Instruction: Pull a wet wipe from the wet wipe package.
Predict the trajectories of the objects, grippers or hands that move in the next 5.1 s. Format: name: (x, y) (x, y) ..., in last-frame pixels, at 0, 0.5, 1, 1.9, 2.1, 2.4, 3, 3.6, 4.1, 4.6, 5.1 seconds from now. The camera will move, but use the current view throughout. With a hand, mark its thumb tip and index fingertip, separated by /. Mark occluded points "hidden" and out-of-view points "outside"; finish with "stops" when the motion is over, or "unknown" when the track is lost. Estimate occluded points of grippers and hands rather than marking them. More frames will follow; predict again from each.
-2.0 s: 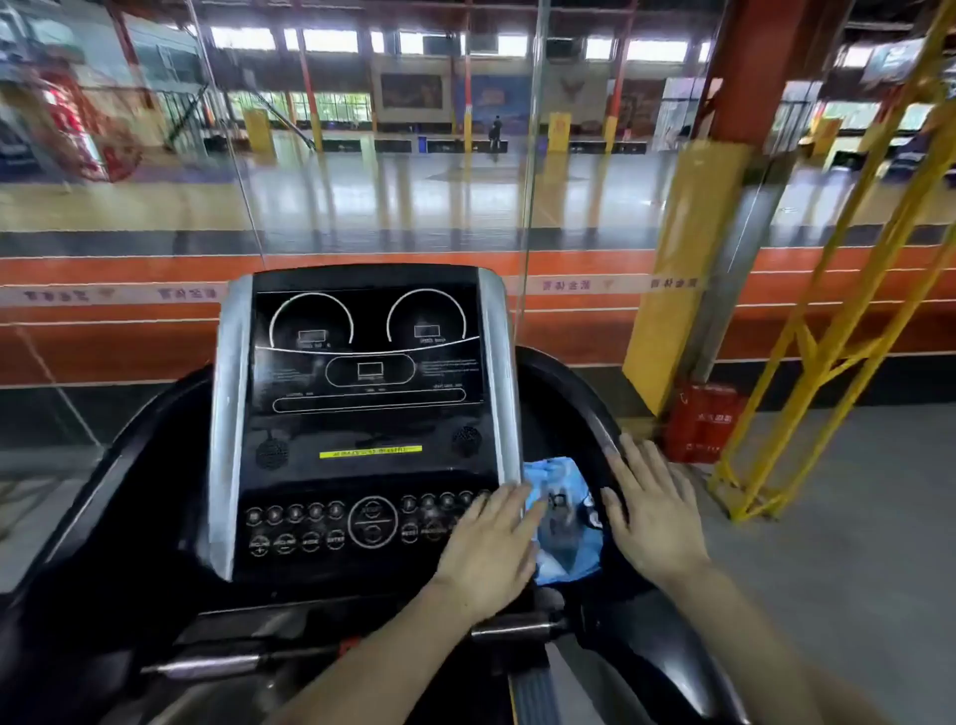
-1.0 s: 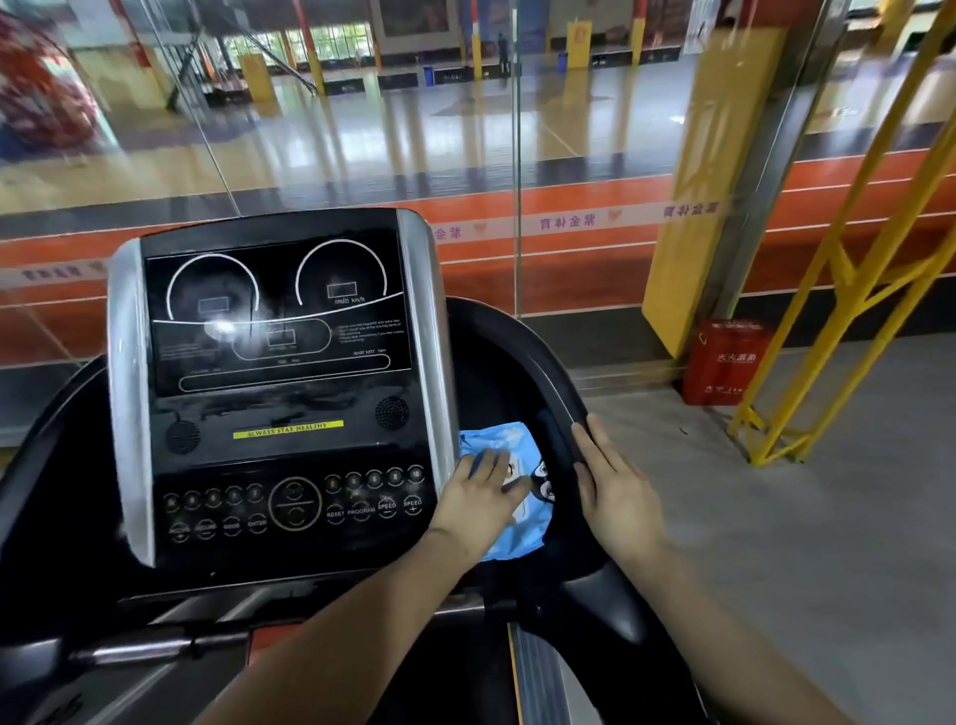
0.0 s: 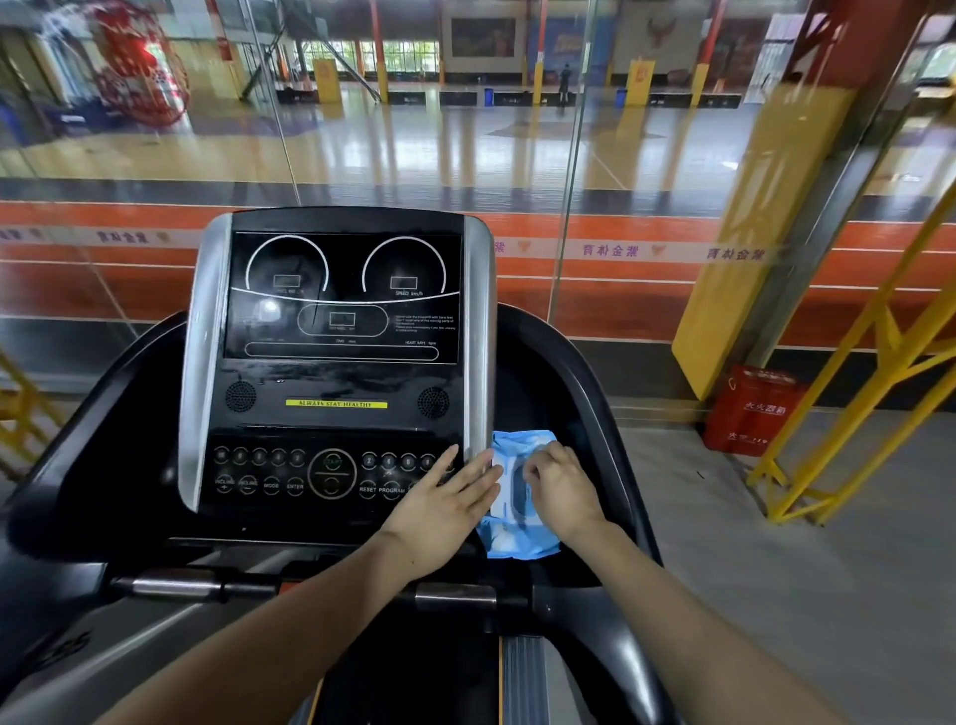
white wet wipe: hidden hidden hidden hidden hidden hidden hidden hidden (532, 448) (570, 559) (569, 558)
left hand: (461, 515)/(498, 472) (454, 520)/(496, 479) (456, 525)/(496, 480) (456, 527)/(495, 480) (453, 527)/(495, 480) (453, 529)/(495, 481) (454, 528)/(496, 481) (455, 531)/(501, 491) (457, 532)/(502, 489) (455, 552)/(482, 504) (477, 548)/(491, 498)
right hand: (541, 473)/(534, 481) (540, 515)/(535, 520) (537, 486)/(537, 489) (531, 483)/(531, 483) (543, 489)/(534, 483) (532, 487)/(522, 456) (527, 499)/(536, 500) (538, 479)/(539, 487) (568, 425)/(567, 438) (556, 517)/(526, 517) (555, 505)/(527, 468)

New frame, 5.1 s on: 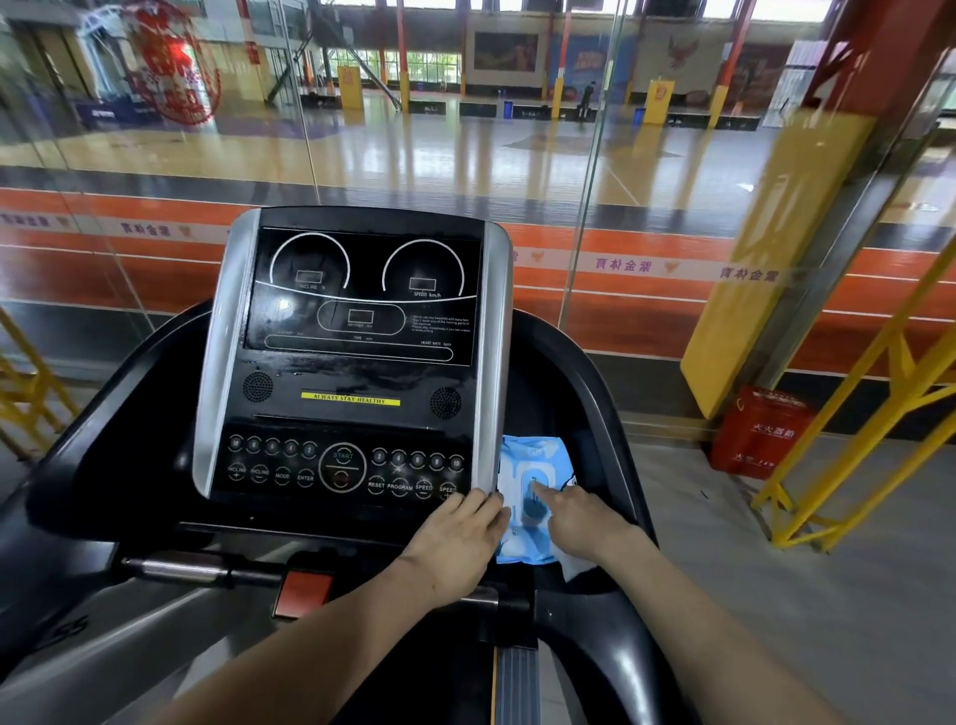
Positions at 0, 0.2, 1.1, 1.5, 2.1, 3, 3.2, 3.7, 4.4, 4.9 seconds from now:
white wet wipe: (572, 565) (572, 564) (593, 492) (539, 460) (500, 483) (487, 477) (487, 471) (480, 436) (470, 444) (458, 427)
left hand: (481, 549)/(498, 500) (487, 546)/(505, 496) (510, 516)/(534, 485) (521, 437)/(526, 426) (489, 459)/(481, 449) (460, 475)/(455, 432) (459, 459)/(459, 435) (454, 408)/(450, 422) (464, 419)/(477, 429) (444, 412)/(451, 399)
right hand: (560, 511)/(534, 473) (563, 511)/(535, 469) (605, 468)/(607, 460) (553, 413)/(548, 406) (527, 437)/(532, 409) (535, 451)/(553, 418) (521, 462)/(527, 421) (525, 412)/(528, 421) (476, 441)/(472, 439) (470, 398)/(470, 368)

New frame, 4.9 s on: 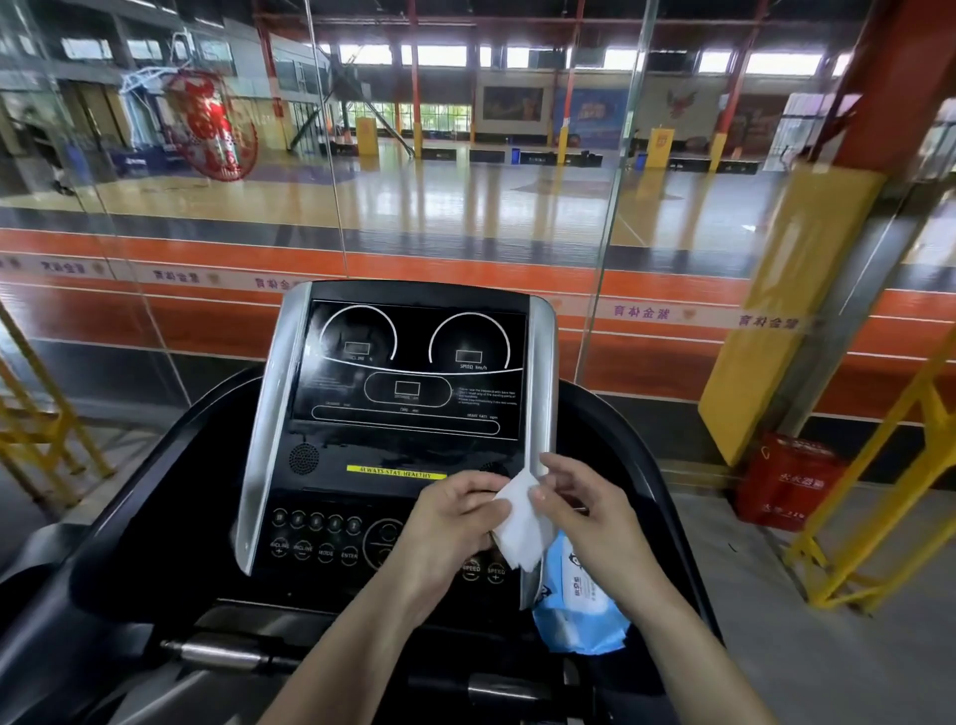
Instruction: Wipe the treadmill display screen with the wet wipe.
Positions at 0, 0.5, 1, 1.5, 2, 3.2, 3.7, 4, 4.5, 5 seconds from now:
white wet wipe: (521, 520) (415, 465) (353, 379) (369, 312) (317, 305) (401, 314) (430, 313) (368, 315) (407, 315) (449, 321)
left hand: (507, 503)/(513, 489) (406, 447)/(405, 448) (319, 366)/(324, 361) (295, 354)/(296, 316) (290, 348)/(287, 309) (293, 353)/(296, 311) (307, 338)/(305, 298) (311, 336)/(312, 302) (359, 322)/(377, 293) (399, 325)/(415, 298)
right hand: (533, 489)/(532, 456) (428, 447)/(430, 458) (362, 368)/(351, 375) (367, 343)/(365, 323) (291, 339)/(313, 309) (380, 343)/(398, 312) (403, 343)/(428, 312) (342, 347)/(365, 315) (384, 348)/(404, 316) (422, 354)/(444, 321)

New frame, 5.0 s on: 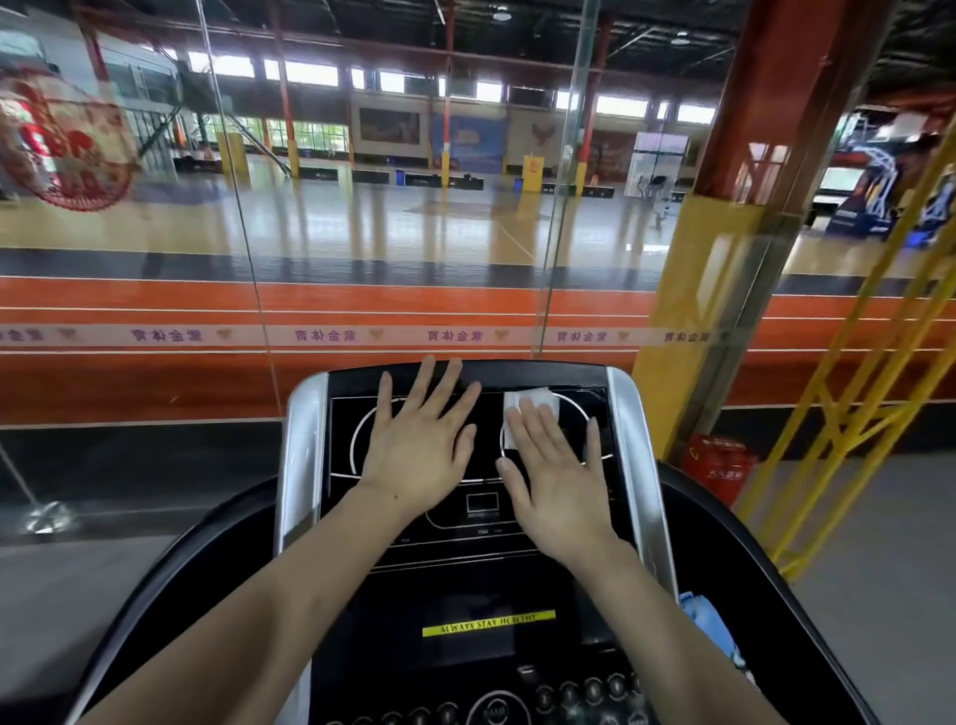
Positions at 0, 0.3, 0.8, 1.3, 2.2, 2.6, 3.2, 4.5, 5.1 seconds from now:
white wet wipe: (530, 410) (592, 408) (593, 411) (599, 431) (545, 435) (561, 441) (555, 440) (484, 447) (462, 444)
left hand: (471, 423)/(473, 381) (471, 425)/(474, 381) (475, 428)/(474, 380) (472, 427)/(474, 379) (467, 429)/(472, 379) (464, 430)/(472, 379) (436, 439)/(442, 387) (345, 475)/(342, 421) (318, 482)/(310, 423)
right hand: (505, 457)/(517, 407) (564, 449)/(588, 400) (554, 445)/(594, 398) (574, 468)/(595, 418) (528, 486)/(540, 432) (544, 488)/(554, 437) (527, 487)/(539, 434) (445, 502)/(476, 452) (432, 506)/(454, 452)

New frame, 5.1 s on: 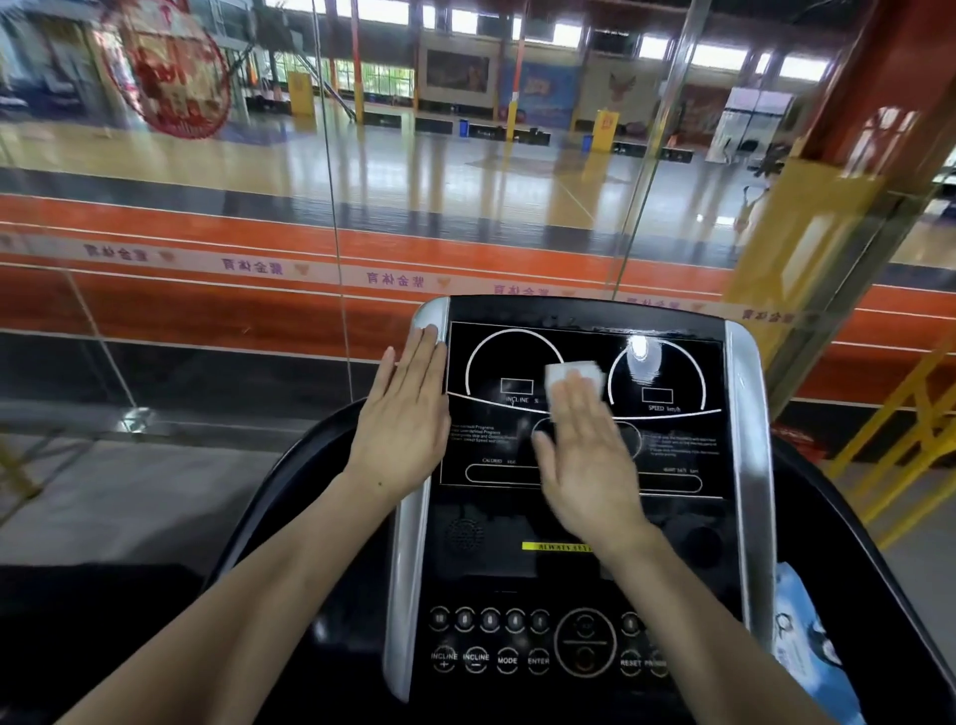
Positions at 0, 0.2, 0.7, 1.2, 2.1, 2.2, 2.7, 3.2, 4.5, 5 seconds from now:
white wet wipe: (574, 380) (517, 382) (494, 385) (474, 350) (465, 409) (475, 381) (490, 413) (502, 404) (567, 423) (630, 427)
left hand: (439, 397)/(432, 342) (423, 403)/(426, 345) (422, 404)/(423, 348) (421, 406)/(423, 353) (421, 408)/(421, 354) (420, 407)/(421, 353) (421, 404)/(422, 349) (441, 406)/(438, 353) (486, 416)/(492, 362) (489, 423)/(498, 370)
right hand: (542, 433)/(563, 387) (488, 436)/(509, 388) (484, 443)/(490, 391) (474, 407)/(472, 355) (490, 460)/(464, 414) (492, 435)/(473, 388) (516, 465)/(488, 418) (525, 457)/(500, 411) (559, 476)/(560, 427) (614, 475)/(620, 425)

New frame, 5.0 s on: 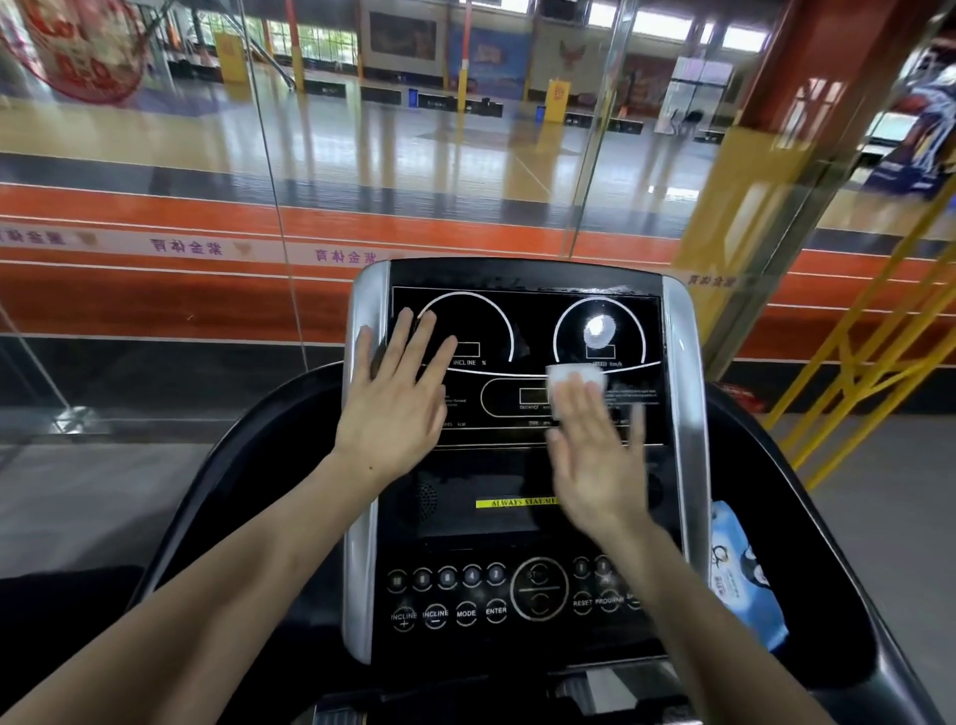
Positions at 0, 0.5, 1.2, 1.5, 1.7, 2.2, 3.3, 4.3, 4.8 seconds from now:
white wet wipe: (575, 383) (643, 386) (635, 404) (623, 364) (646, 392) (641, 305) (640, 413) (413, 319) (418, 298)
left hand: (437, 387)/(443, 334) (497, 386)/(508, 336) (498, 409)/(507, 360) (506, 408)/(513, 358) (506, 409)/(514, 359) (523, 400)/(533, 351) (468, 431)/(475, 384) (364, 420)/(359, 359) (365, 422)/(358, 362)
right hand: (561, 430)/(566, 383) (616, 429)/(631, 384) (598, 440)/(620, 399) (594, 411)/(611, 366) (608, 435)/(637, 393) (618, 346)/(635, 306) (605, 458)/(625, 413) (430, 378)/(411, 327) (441, 355)/(420, 304)

